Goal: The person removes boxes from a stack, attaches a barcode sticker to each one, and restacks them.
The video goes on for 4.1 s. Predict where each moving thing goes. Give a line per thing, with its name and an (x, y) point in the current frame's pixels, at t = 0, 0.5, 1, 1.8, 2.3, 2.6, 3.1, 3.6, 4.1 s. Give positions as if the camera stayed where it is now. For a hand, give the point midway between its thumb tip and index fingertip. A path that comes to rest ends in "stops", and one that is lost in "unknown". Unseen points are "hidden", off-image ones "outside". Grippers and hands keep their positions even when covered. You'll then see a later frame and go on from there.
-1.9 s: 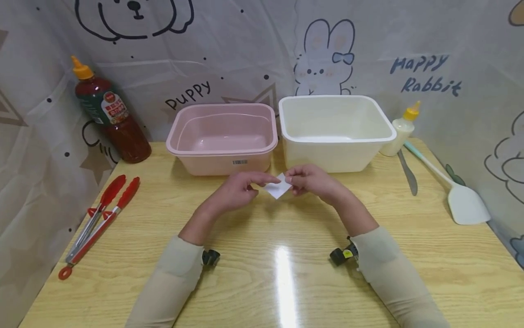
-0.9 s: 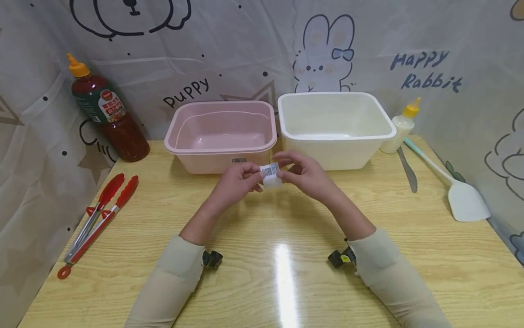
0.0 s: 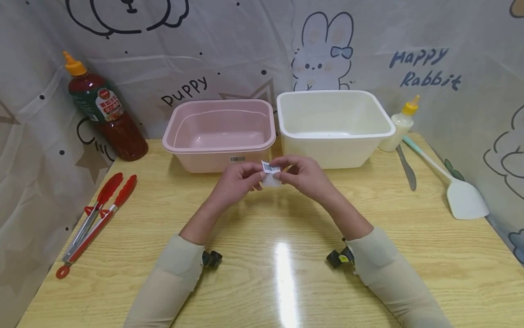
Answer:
barcode sticker: (271, 169) (271, 171) (272, 170) (281, 161) (284, 160) (284, 159) (276, 166) (272, 160) (279, 158)
white sticker backing paper: (271, 177) (273, 180) (275, 180) (272, 184) (268, 208) stops
left hand: (267, 173) (268, 177) (269, 178) (266, 185) (261, 207) (254, 198) (271, 170) (270, 162) (273, 160)
right hand: (273, 170) (270, 172) (275, 168) (283, 159) (285, 156) (287, 156) (279, 165) (276, 165) (283, 157)

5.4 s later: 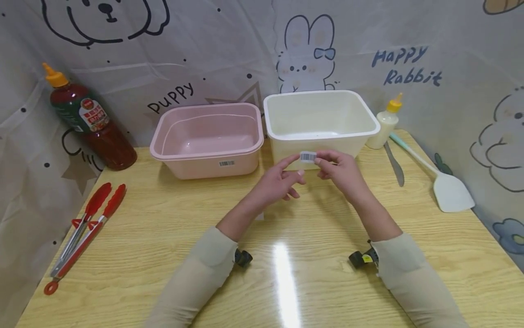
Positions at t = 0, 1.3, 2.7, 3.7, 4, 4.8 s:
barcode sticker: (308, 157) (314, 154) (314, 150) stops
left hand: (300, 162) (309, 159) (308, 158) (311, 154) stops
right hand: (312, 158) (317, 155) (318, 153) stops

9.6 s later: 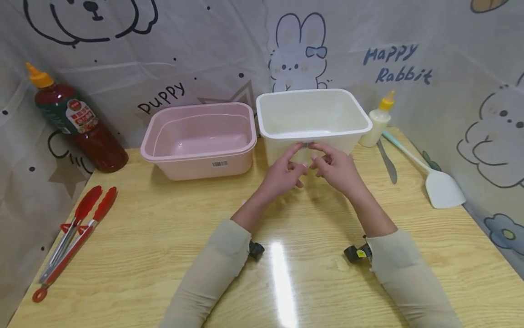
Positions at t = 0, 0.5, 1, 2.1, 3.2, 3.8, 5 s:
left hand: (304, 152) (304, 153) (302, 156) (229, 165) (143, 157) (149, 147) (162, 136)
right hand: (310, 150) (308, 149) (308, 151) (324, 143) (368, 134) (354, 121) (352, 109)

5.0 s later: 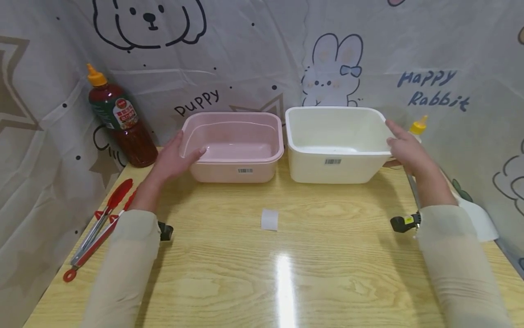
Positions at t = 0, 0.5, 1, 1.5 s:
right hand: (383, 128) (390, 124) (405, 102) unknown

